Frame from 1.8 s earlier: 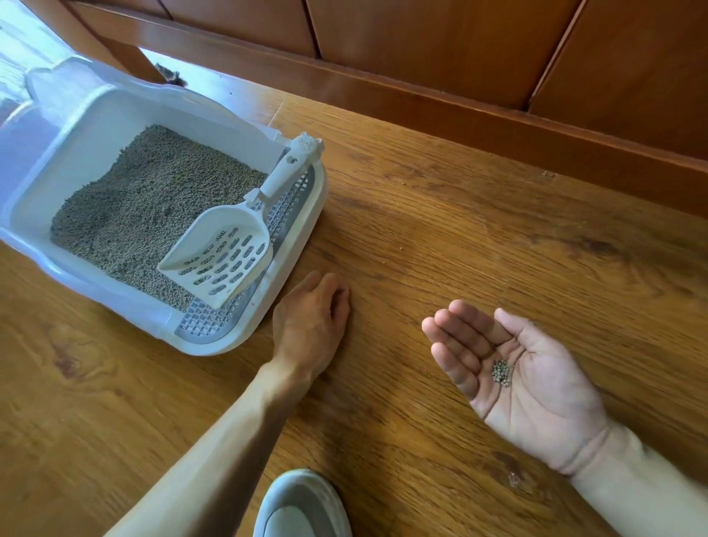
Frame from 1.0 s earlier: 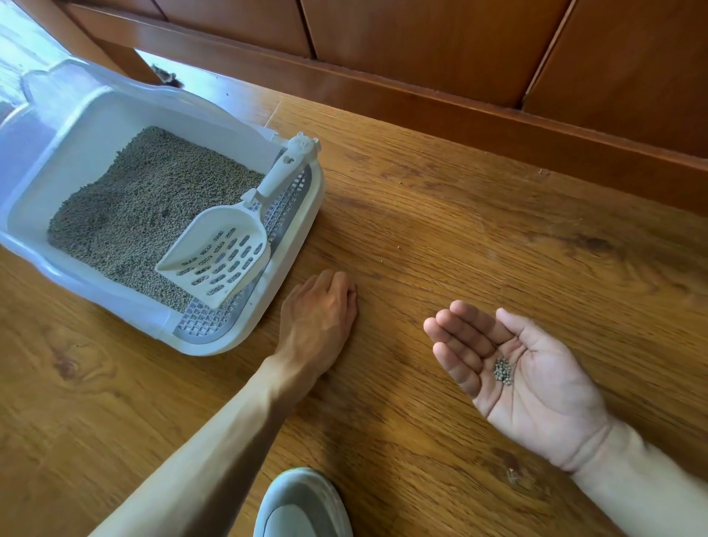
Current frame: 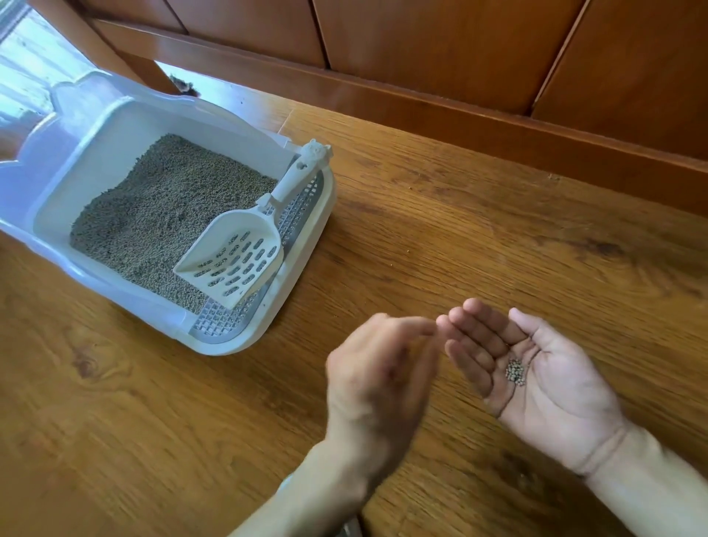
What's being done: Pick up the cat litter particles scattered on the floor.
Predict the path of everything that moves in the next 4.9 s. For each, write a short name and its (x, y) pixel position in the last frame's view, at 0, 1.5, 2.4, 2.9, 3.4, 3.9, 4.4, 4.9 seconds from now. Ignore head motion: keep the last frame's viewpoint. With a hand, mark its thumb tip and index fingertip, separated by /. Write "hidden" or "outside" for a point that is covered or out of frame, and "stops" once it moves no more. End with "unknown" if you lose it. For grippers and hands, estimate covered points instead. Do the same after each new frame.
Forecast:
left hand: (434, 334)/(431, 333) (438, 306)/(436, 304) (366, 297)/(361, 303) unknown
right hand: (507, 319)/(443, 311) (494, 318)/(444, 313) (488, 323)/(431, 319) unknown

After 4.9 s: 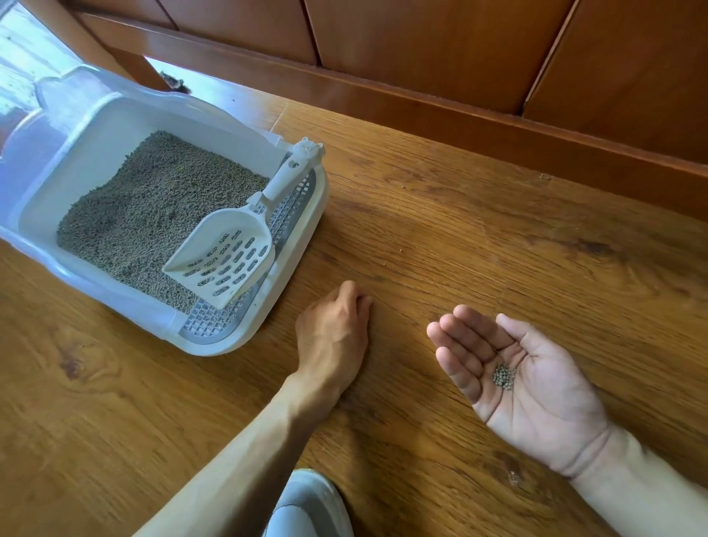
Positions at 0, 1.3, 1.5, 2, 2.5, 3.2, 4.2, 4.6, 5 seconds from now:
small bunch of gray cat litter particles: (502, 378) (506, 379) (504, 377) hidden hidden (527, 358) (518, 367) stops
left hand: (364, 292)/(358, 300) (334, 325)/(334, 328) (337, 318)/(333, 322) (510, 340)/(500, 346) (509, 344)/(505, 344) (344, 317)/(338, 310) (350, 321)/(345, 325) (332, 308)/(328, 311) (335, 306)/(331, 309)
right hand: (480, 322)/(421, 316) (489, 325)/(429, 318) (483, 321)/(428, 319) (486, 317)/(438, 318) (510, 314)/(460, 308) (509, 303)/(448, 293) (505, 312)/(437, 299) (513, 318)/(451, 308) (504, 317)/(457, 310)

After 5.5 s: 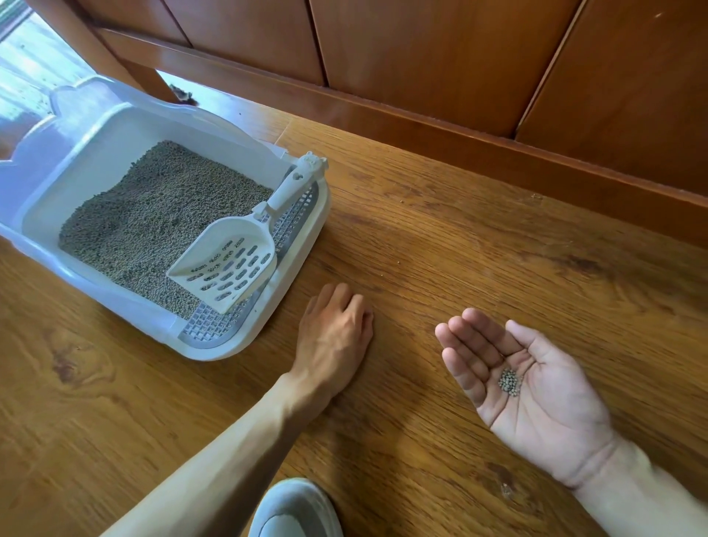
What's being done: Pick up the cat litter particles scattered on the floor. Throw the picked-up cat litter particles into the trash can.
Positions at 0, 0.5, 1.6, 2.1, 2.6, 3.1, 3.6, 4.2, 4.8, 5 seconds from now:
left hand: (366, 312)/(358, 315) (367, 294)/(365, 302) (516, 355)/(510, 360) (511, 355)/(503, 379) (546, 375)/(500, 379) (532, 348)/(513, 345) (490, 283)/(471, 291) unknown
right hand: (498, 324)/(446, 312) (505, 323)/(470, 321) (502, 323)/(435, 308) (502, 319)/(438, 311) (502, 329)/(448, 325) (528, 297)/(539, 334) (523, 242)/(574, 307) unknown

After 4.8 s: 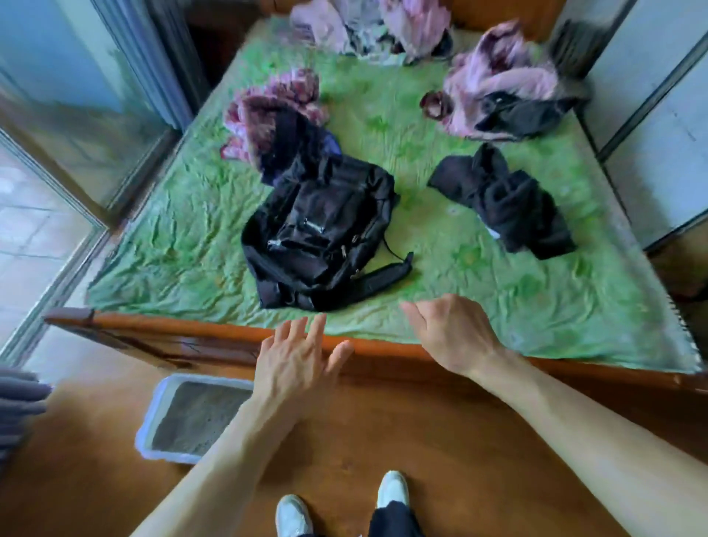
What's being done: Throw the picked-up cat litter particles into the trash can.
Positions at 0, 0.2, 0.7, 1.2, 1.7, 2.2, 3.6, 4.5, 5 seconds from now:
left hand: (350, 343)/(322, 315) (386, 286)/(352, 255) (415, 252)/(398, 214) (666, 474)/(599, 356) unknown
right hand: (403, 301)/(439, 331) (457, 248)/(494, 287) (532, 239)/(560, 312) outside unknown

